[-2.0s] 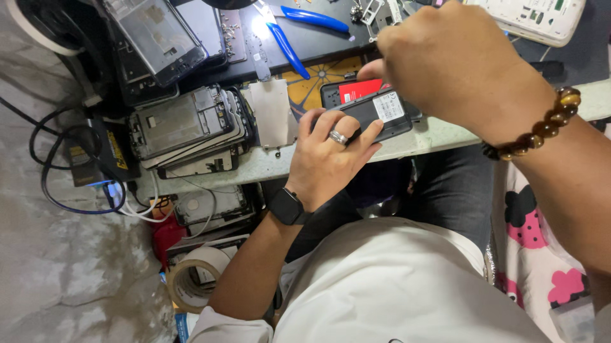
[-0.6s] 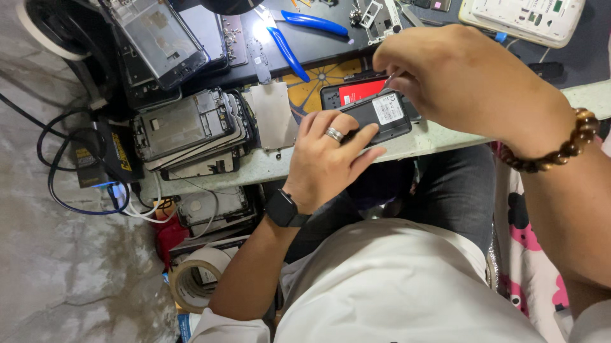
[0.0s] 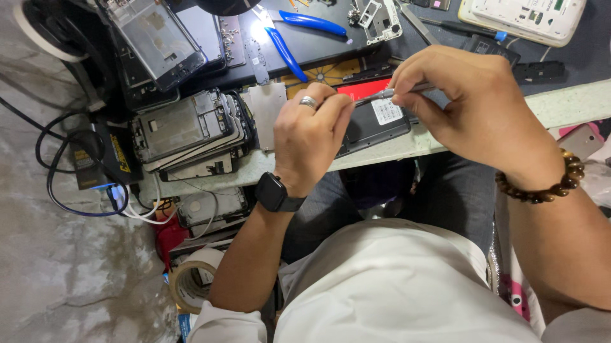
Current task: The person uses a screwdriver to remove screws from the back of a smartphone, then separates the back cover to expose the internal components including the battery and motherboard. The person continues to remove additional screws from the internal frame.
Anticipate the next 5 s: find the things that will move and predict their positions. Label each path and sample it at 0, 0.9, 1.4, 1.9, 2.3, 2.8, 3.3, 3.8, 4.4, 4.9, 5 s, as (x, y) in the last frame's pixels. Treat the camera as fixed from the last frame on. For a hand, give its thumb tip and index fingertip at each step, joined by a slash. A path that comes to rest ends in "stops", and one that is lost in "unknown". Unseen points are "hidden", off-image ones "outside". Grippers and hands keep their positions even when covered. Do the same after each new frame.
silver precision screwdriver with red cap: (406, 91) (405, 80) (422, 74) (414, 71) (408, 68) (405, 69) (402, 70) (408, 66) (430, 67) (451, 97) (453, 98)
black plastic inner back frame of phone: (368, 121) (369, 120) (370, 121) (371, 120) (369, 120) (368, 122) (368, 120) (368, 120) (347, 131) stops
left hand: (351, 104)/(348, 102) (373, 150)/(357, 115) (372, 149)/(357, 116) (373, 149)/(358, 115) (371, 149)/(357, 115) (371, 148)/(356, 115) (371, 149)/(356, 115) (371, 148)/(356, 115) (366, 111)/(362, 97) (342, 97)/(338, 94) (342, 95)/(338, 85)
right hand: (400, 94)/(405, 83) (409, 73)/(433, 71) (427, 82)/(423, 74) (411, 74)/(434, 65) (406, 80)/(410, 62) (398, 73)/(408, 72) (401, 73)/(400, 62) (405, 78)/(402, 52) (412, 80)/(421, 60) (427, 105)/(444, 86) (436, 106)/(455, 88)

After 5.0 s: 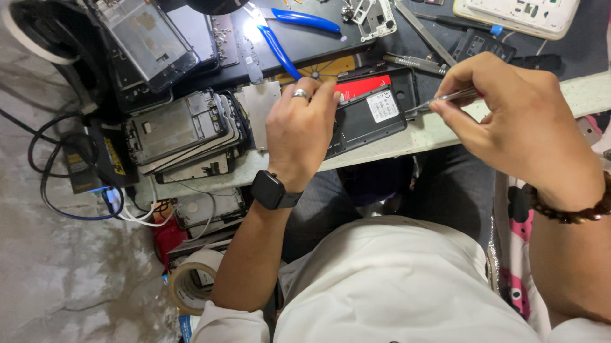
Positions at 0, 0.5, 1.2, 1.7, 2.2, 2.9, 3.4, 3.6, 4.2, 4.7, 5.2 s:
black smartphone body with white label: (361, 119) (363, 118) (363, 115) (363, 115) (362, 114) (361, 115) (367, 116) (372, 114) stops
silver precision screwdriver with red cap: (451, 97) (454, 109) (435, 103) (423, 112) (421, 101) (418, 102) (429, 101) (436, 99) (460, 96) (464, 98) (457, 102)
black plastic inner back frame of phone: (344, 131) (347, 136) (347, 135) (348, 134) (347, 133) (346, 134) (353, 135) (358, 134) (360, 111) (365, 110) (366, 111)
left hand: (337, 95)/(333, 85) (367, 146)/(351, 110) (366, 144)/(349, 109) (366, 145)/(350, 109) (366, 143)/(349, 109) (366, 144)/(349, 108) (371, 143)/(355, 107) (377, 142)/(360, 106) (379, 141)/(368, 121) stops
right hand: (433, 105)/(452, 87) (438, 116)/(453, 100) (430, 113)/(432, 95) (431, 118)/(420, 103) (418, 111)/(422, 91) (420, 110)/(420, 88) (423, 112)/(426, 83) (429, 109)/(435, 83) (441, 104)/(458, 80) (444, 108)/(467, 88) (435, 116)/(457, 88)

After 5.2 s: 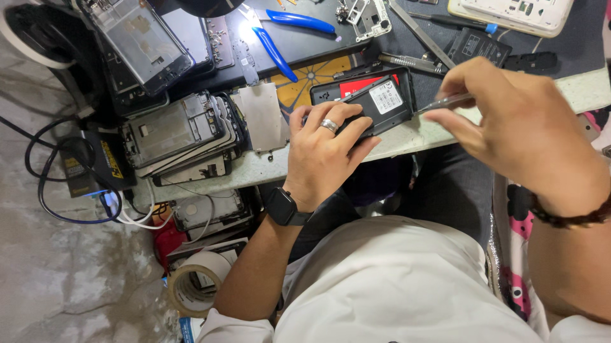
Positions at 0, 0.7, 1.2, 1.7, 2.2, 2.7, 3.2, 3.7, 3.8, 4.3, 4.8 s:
black smartphone body with white label: (369, 111) (368, 109) (368, 110) (368, 110) (360, 110) (362, 109) (362, 114) (363, 122) (363, 121) (374, 115) (384, 111)
silver precision screwdriver with red cap: (453, 100) (461, 98) (444, 97) (438, 106) (393, 117) (468, 81) (427, 66) (411, 76) (420, 79) stops
black plastic inner back frame of phone: (363, 111) (362, 109) (369, 125) (369, 125) (338, 126) (339, 124) (338, 125) (338, 132) (339, 130) (348, 113) (372, 89)
left hand: (376, 141)/(367, 122) (377, 137)/(367, 119) (362, 111)/(360, 107) (343, 105)/(335, 90) (353, 153)/(327, 90) (357, 151)/(325, 86) (352, 154)/(328, 91) (356, 159)/(323, 86) (358, 157)/(325, 83) (361, 149)/(313, 75) (375, 122)/(335, 70)
right hand: (431, 115)/(453, 87) (449, 103)/(467, 86) (428, 101)/(457, 89) (424, 110)/(444, 97) (396, 126)/(410, 112) (479, 79)/(491, 75) (440, 78)/(447, 79) (428, 86)/(433, 85) (426, 89)/(432, 83) (398, 148)/(408, 110) (406, 149)/(417, 106)

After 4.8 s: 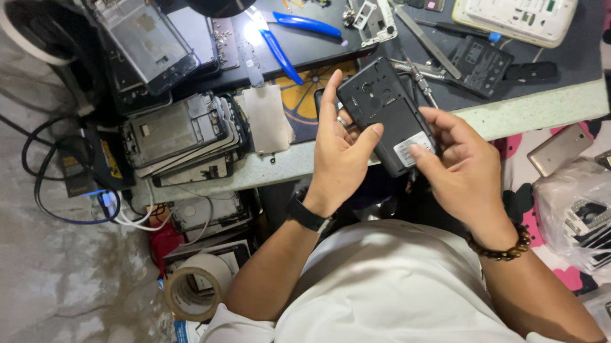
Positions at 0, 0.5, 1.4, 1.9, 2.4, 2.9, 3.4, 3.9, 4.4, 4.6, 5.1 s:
black smartphone body with white label: (387, 116) (392, 110) (386, 107) (392, 105) (396, 106) (397, 111) (403, 109) (386, 153) stops
black plastic inner back frame of phone: (374, 93) (381, 87) (377, 85) (385, 83) (389, 84) (389, 86) (397, 82) (383, 135) (386, 139) stops
left hand: (377, 127)/(339, 74) (382, 119)/(349, 63) (380, 114)/(349, 58) (384, 114)/(357, 53) (385, 116)/(362, 55) (386, 119)/(360, 56) (396, 116)/(358, 62) (378, 161)/(354, 113) (382, 164)/(357, 118) stops
right hand: (407, 154)/(419, 112) (429, 135)/(433, 123) (420, 130)/(427, 128) (416, 135)/(430, 137) (420, 133)/(435, 133) (421, 141)/(434, 134) (430, 146)/(438, 132) (408, 195)/(412, 175) (406, 190)/(411, 181) stops

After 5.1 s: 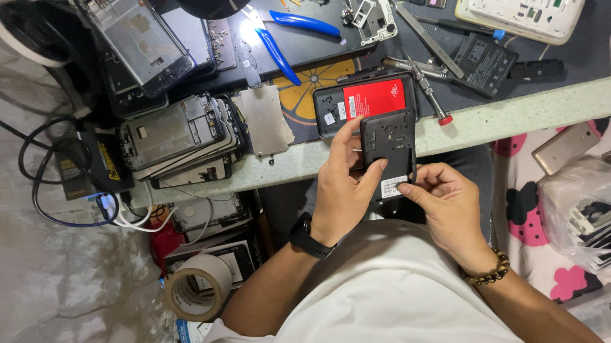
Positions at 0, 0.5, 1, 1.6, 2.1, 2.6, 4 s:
black smartphone body with white label: (389, 154) (389, 154) (399, 123) (394, 120) (390, 119) (392, 125) (390, 127)
black plastic inner back frame of phone: (388, 136) (389, 135) (389, 106) (384, 102) (379, 136) (378, 137) (370, 144)
left hand: (383, 163)/(359, 116) (384, 162)/(357, 114) (416, 147)/(372, 74) (387, 128)/(373, 68) (363, 115)/(368, 79) (359, 111)/(375, 71) (345, 92)/(355, 65)
right hand: (405, 187)/(411, 177) (406, 188)/(413, 177) (416, 175)/(430, 164) (405, 154)/(413, 158) (409, 154)/(407, 156) (416, 161)/(419, 164) (418, 164)/(419, 162)

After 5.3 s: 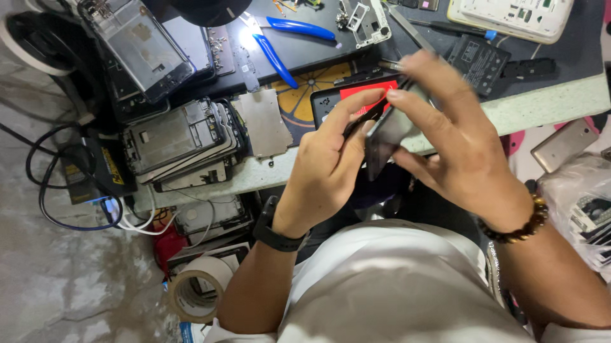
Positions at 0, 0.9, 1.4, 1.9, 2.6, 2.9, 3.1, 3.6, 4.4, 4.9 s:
black smartphone body with white label: (391, 129) (412, 113) (396, 115) (402, 119) (452, 114) (473, 107) (466, 109) (433, 132) (383, 127) (378, 126)
black plastic inner back frame of phone: (361, 120) (404, 158) (390, 155) (352, 145) (384, 103) (398, 101) (401, 97) (371, 104) (325, 114) (325, 114)
left hand: (364, 131)/(377, 94) (433, 190)/(408, 111) (388, 121)/(379, 64) (350, 87)/(354, 65) (375, 68)/(377, 64) (394, 67)/(399, 64) (391, 71)/(401, 62) (392, 102)/(390, 62) (362, 157)/(363, 139) (362, 159)/(363, 140)
right hand: (398, 155)/(398, 96) (434, 126)/(421, 97) (399, 149)/(400, 107) (414, 137)/(406, 99) (486, 112)/(452, 91) (519, 101)/(474, 84) (534, 92)/(467, 88) (536, 82)/(424, 107) (410, 110)/(419, 75) (397, 125)/(407, 87)

